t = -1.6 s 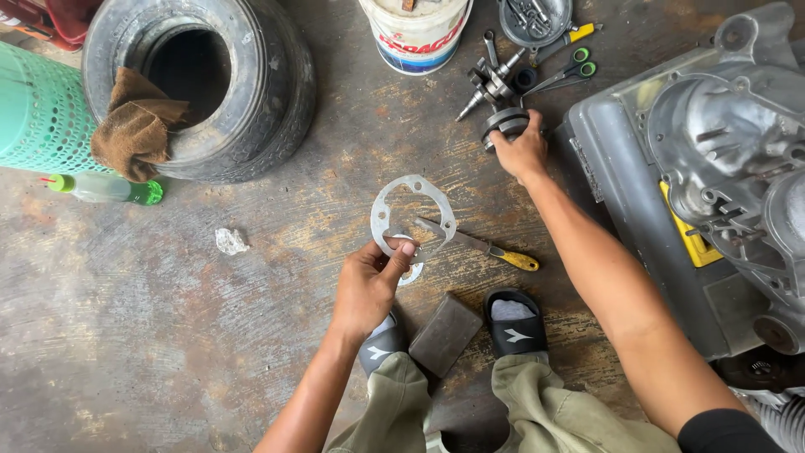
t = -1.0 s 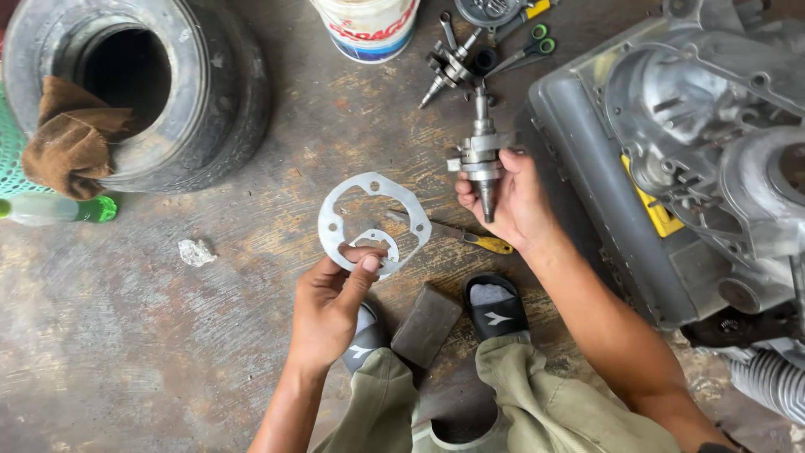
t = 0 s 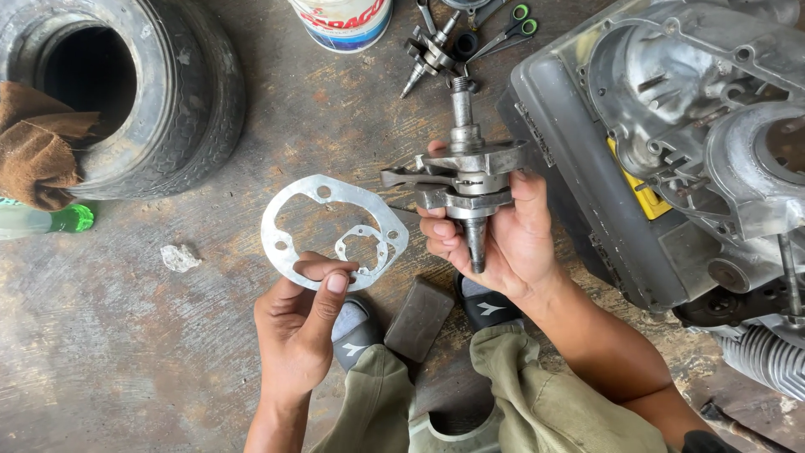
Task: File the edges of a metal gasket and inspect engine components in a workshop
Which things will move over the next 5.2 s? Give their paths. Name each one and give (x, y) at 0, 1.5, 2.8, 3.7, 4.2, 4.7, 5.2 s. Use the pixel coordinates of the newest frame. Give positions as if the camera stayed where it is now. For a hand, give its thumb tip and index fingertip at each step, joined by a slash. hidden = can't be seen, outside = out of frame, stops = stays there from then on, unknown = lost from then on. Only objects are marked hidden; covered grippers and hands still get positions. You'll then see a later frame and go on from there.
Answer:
large silver metal gasket: (333, 233) (319, 236) (269, 251) (235, 279) (233, 276) (231, 272) (226, 272)
steel crankshaft with connecting rod: (468, 177) (432, 228) (424, 230) (426, 239) (425, 237) stops
left hand: (342, 279)/(356, 273) (318, 277)/(338, 275) (286, 293)/(301, 286) (271, 316)/(284, 315) (269, 315)/(282, 313) stops
right hand: (508, 175)/(432, 147) (479, 201)/(388, 211) (442, 235)/(423, 207) (461, 268)/(434, 197) (466, 260)/(437, 194) (471, 253)/(438, 190) (470, 251)/(435, 189)

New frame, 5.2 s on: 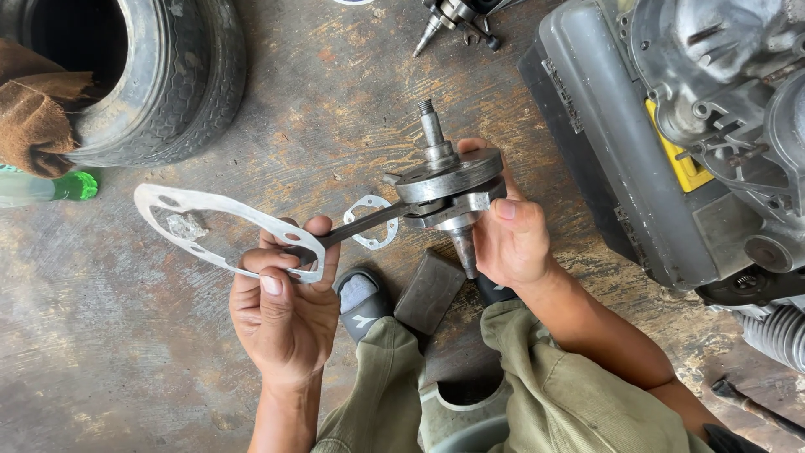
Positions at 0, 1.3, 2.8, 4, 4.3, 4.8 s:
large silver metal gasket: (230, 233) (402, 159) (383, 155) (107, 203) (70, 254) outside
steel crankshaft with connecting rod: (449, 190) (470, 155) (462, 122) (473, 141) stops
plastic bottle with green base and cap: (30, 187) (30, 187) (30, 187) (12, 217) outside outside
left hand: (275, 278)/(290, 272) (405, 172)/(406, 176) (387, 178)/(390, 184) (22, 193)/outside outside outside
right hand: (499, 212)/(460, 143) (448, 163)/(481, 132) (451, 138)/(484, 107) (123, 181)/(127, 186) (83, 230)/(90, 233) outside

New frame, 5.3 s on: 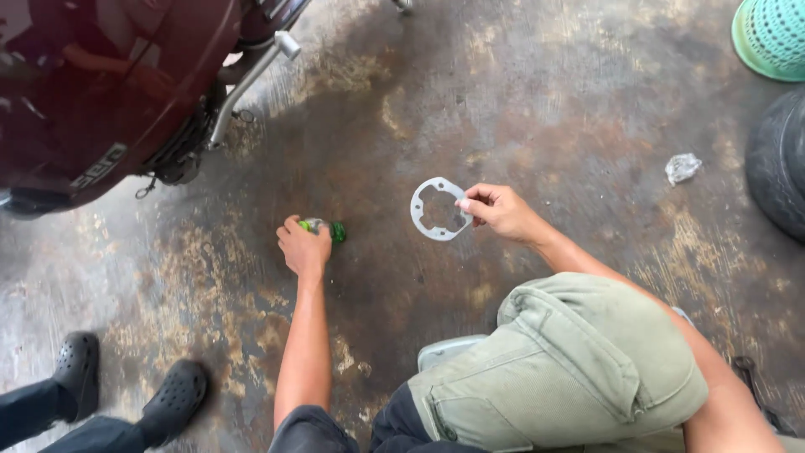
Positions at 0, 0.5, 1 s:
large silver metal gasket: (441, 209) (691, 240) outside
plastic bottle with green base and cap: (321, 229) (373, 256) hidden
left hand: (324, 230)/(299, 221) (676, 230)/(678, 226) outside
right hand: (463, 206)/(459, 204) (728, 254)/(722, 250) outside

